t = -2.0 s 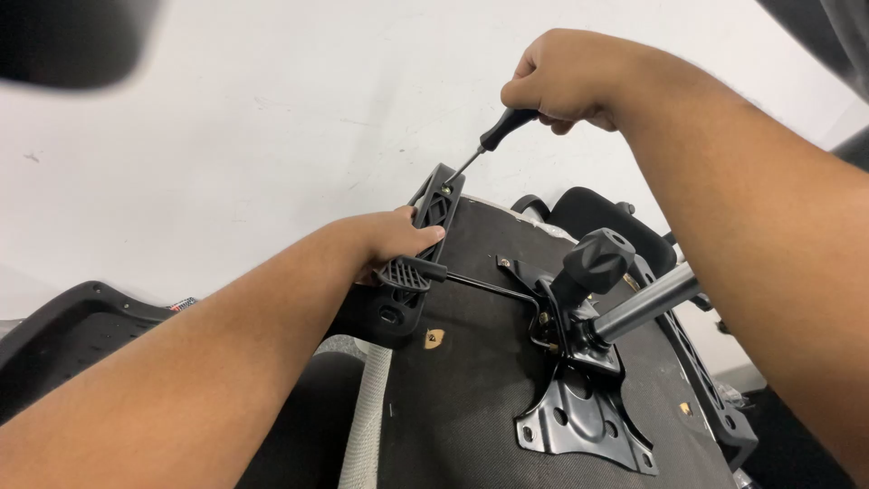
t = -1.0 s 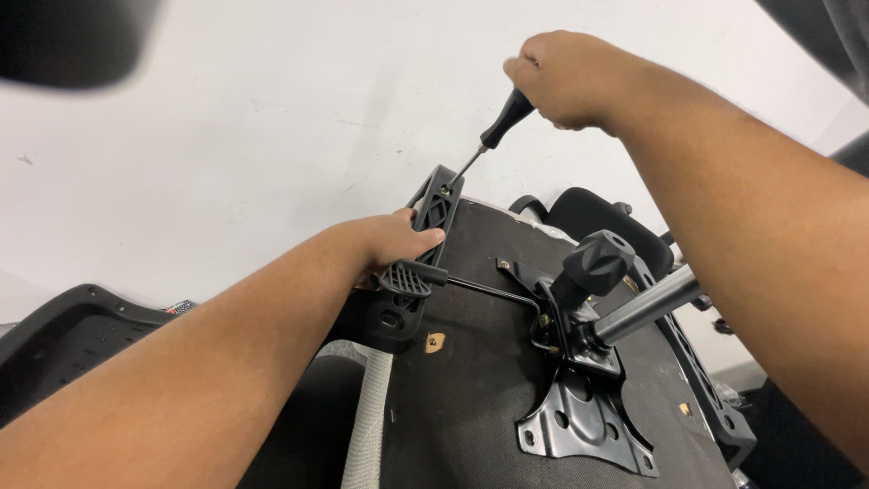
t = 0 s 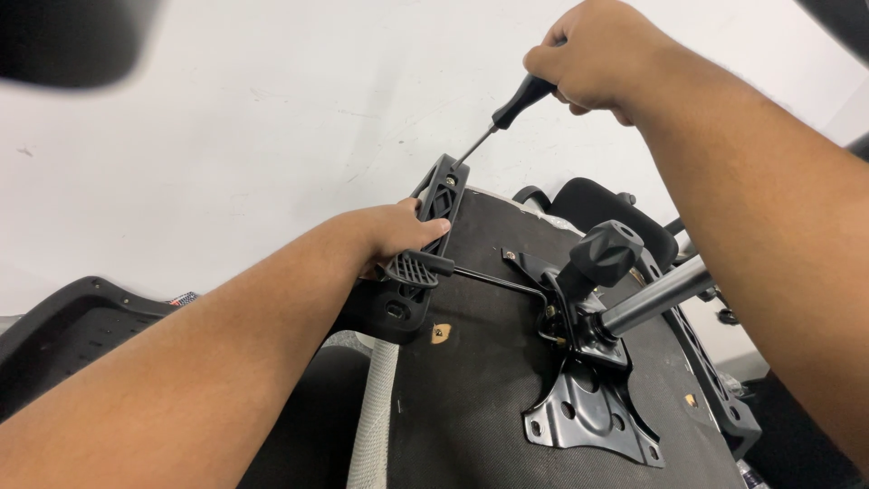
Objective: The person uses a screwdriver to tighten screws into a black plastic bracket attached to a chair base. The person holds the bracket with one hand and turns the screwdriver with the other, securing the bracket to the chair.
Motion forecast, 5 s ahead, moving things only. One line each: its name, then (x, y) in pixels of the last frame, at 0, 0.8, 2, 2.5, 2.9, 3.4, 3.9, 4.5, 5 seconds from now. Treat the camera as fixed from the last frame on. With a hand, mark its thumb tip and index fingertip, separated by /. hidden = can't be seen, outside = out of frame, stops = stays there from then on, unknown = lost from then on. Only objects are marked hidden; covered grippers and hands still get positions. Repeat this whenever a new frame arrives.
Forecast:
black-handled screwdriver: (508, 113) (505, 117) (495, 131) (496, 133) (496, 131) (502, 140) stops
left hand: (444, 226)/(422, 218) (441, 229)/(414, 209) (440, 238)/(409, 215) stops
right hand: (539, 61)/(548, 74) (520, 72)/(544, 71) (505, 86)/(521, 81) (518, 90)/(528, 86) (501, 62)/(529, 87) (517, 77)/(535, 113) (523, 106)/(533, 104) (520, 91)/(530, 99) (524, 100)/(525, 104)

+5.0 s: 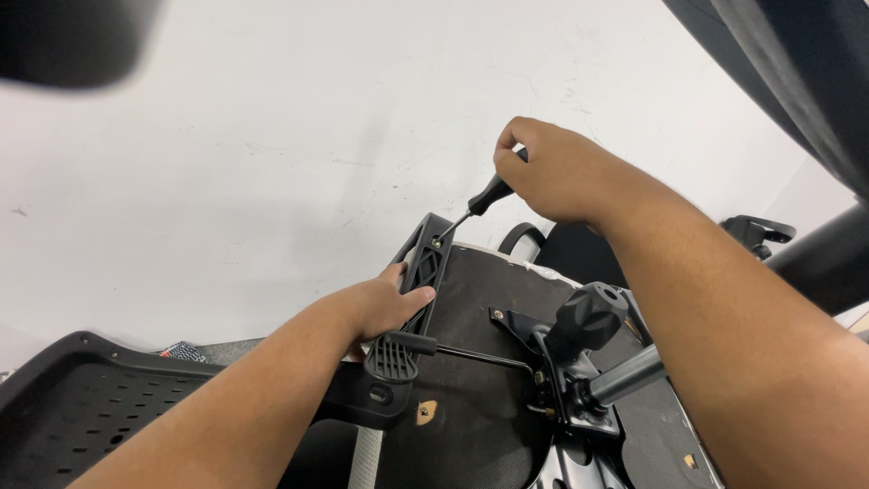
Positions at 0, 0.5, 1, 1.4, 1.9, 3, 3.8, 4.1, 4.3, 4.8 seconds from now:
black-handled screwdriver: (486, 198) (486, 203) (487, 198) (513, 207) (509, 221) (481, 204) (486, 202) (487, 210) (496, 184) (476, 236)
left hand: (428, 291)/(397, 263) (429, 294)/(395, 267) (428, 293)/(398, 265) (428, 292)/(398, 267) (427, 293)/(399, 269) (427, 293)/(395, 272) (427, 293)/(396, 270) (427, 295)/(395, 271) (428, 296)/(400, 269) (460, 283)/(470, 221)
right hand: (502, 159)/(505, 159) (502, 175)/(515, 160) (505, 168)/(516, 171) (548, 210)/(549, 188) (535, 219)/(540, 202) (506, 180)/(513, 167) (512, 183)/(523, 169) (496, 169)/(512, 182) (526, 163)/(534, 168) (475, 256)/(489, 233)

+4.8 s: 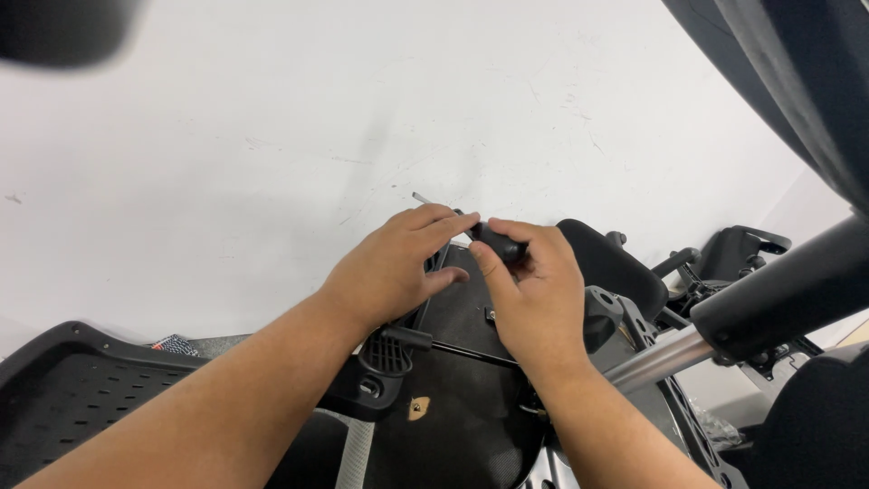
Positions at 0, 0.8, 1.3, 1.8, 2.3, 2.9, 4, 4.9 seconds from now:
black-handled screwdriver: (479, 232) (393, 144) (405, 166) (415, 164) (420, 168) (424, 162) (422, 155) (407, 158)
left hand: (461, 280)/(474, 217) (390, 138)/(379, 97) (400, 149)/(405, 94) (410, 144)/(422, 94) (419, 149)/(429, 102) (425, 147)/(447, 92) (453, 110)/(406, 101) (417, 107)/(395, 101)
right hand: (477, 253)/(493, 230) (432, 325)/(463, 371) (434, 325)/(465, 370) stops

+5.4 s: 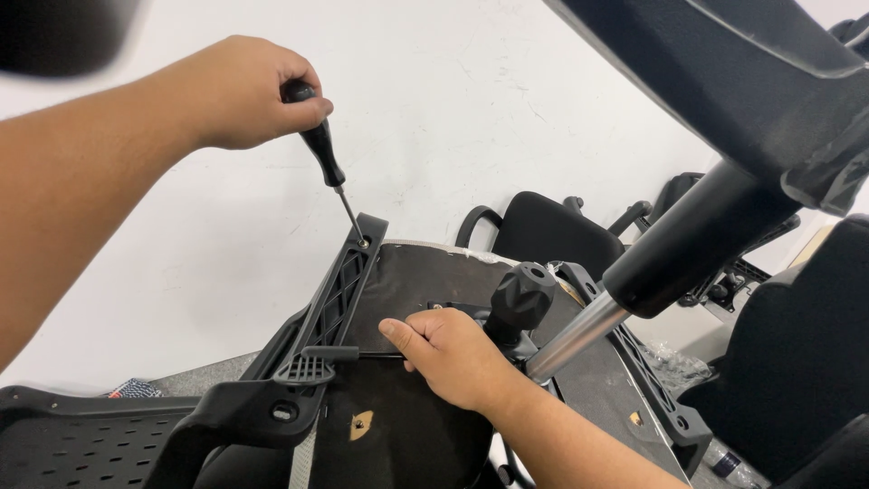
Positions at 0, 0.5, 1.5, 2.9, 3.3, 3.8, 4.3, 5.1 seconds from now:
black-handled screwdriver: (329, 164) (345, 162) (340, 155) (363, 230) (383, 264) (458, 209) (439, 199) (431, 212)
left hand: (322, 112)/(308, 110) (331, 114)/(364, 88) (339, 106)/(324, 83) (341, 233)/(333, 192) (387, 275)/(402, 231) (349, 245)/(311, 231) (369, 293)/(349, 268) (365, 288)/(350, 265)
right hand: (382, 324)/(421, 369) (383, 324)/(418, 368) (386, 322)/(421, 366) (476, 301)/(475, 291) (386, 321)/(420, 225) (475, 193)/(505, 168) (475, 195)/(500, 155) (460, 213)/(481, 169)

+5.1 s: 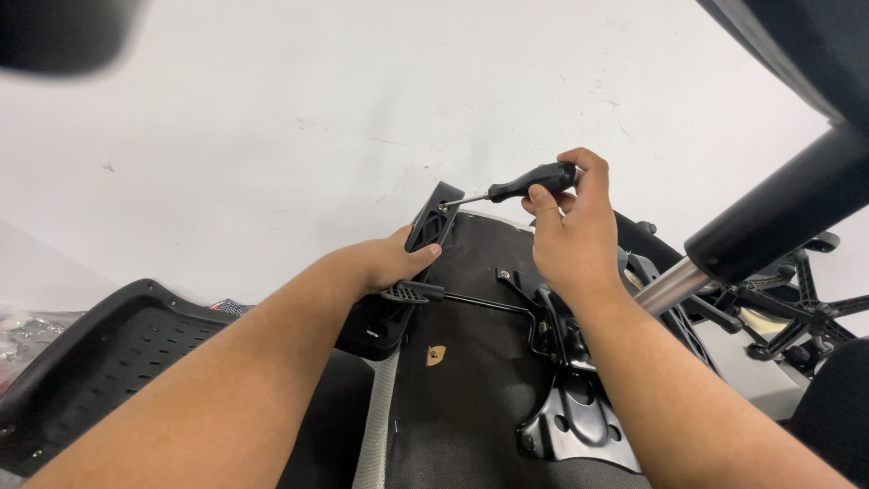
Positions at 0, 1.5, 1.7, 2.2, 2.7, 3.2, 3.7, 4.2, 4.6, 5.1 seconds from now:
black-handled screwdriver: (511, 189) (494, 170) (496, 175) (505, 179) (498, 173) (499, 170) (498, 173) (495, 165) (495, 165) (502, 160)
right hand: (536, 192)/(560, 158) (511, 135)/(520, 145) (512, 147)/(523, 157) (530, 158)/(528, 156) (514, 135)/(527, 145) (514, 134)/(527, 144) (517, 142)/(517, 148) (515, 131)/(525, 131) (513, 119)/(526, 148) (517, 115)/(521, 127)

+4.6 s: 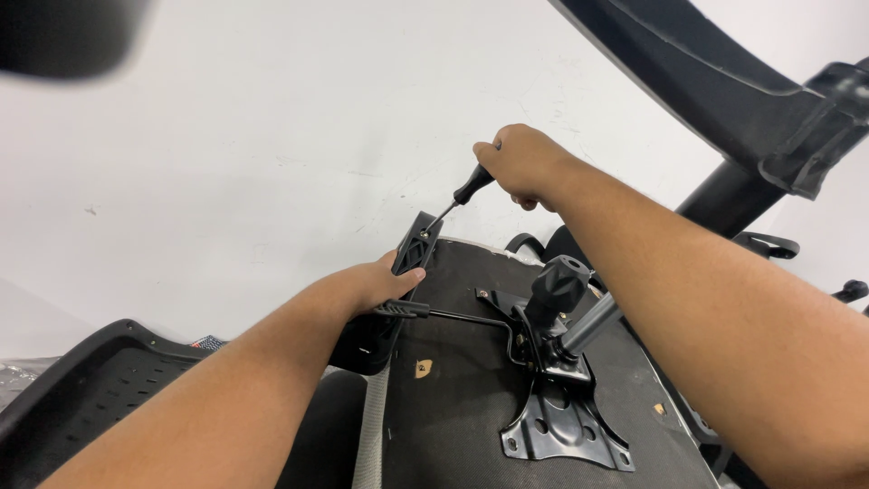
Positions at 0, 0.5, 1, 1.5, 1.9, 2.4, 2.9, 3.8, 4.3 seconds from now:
right hand: (481, 147)/(495, 172) (485, 143)/(490, 153) (464, 125)/(481, 161) (494, 124)/(490, 135) (477, 150)/(480, 135) (524, 107)/(512, 138) (527, 106)/(512, 140) (490, 100)/(482, 129) (506, 113)/(500, 141)

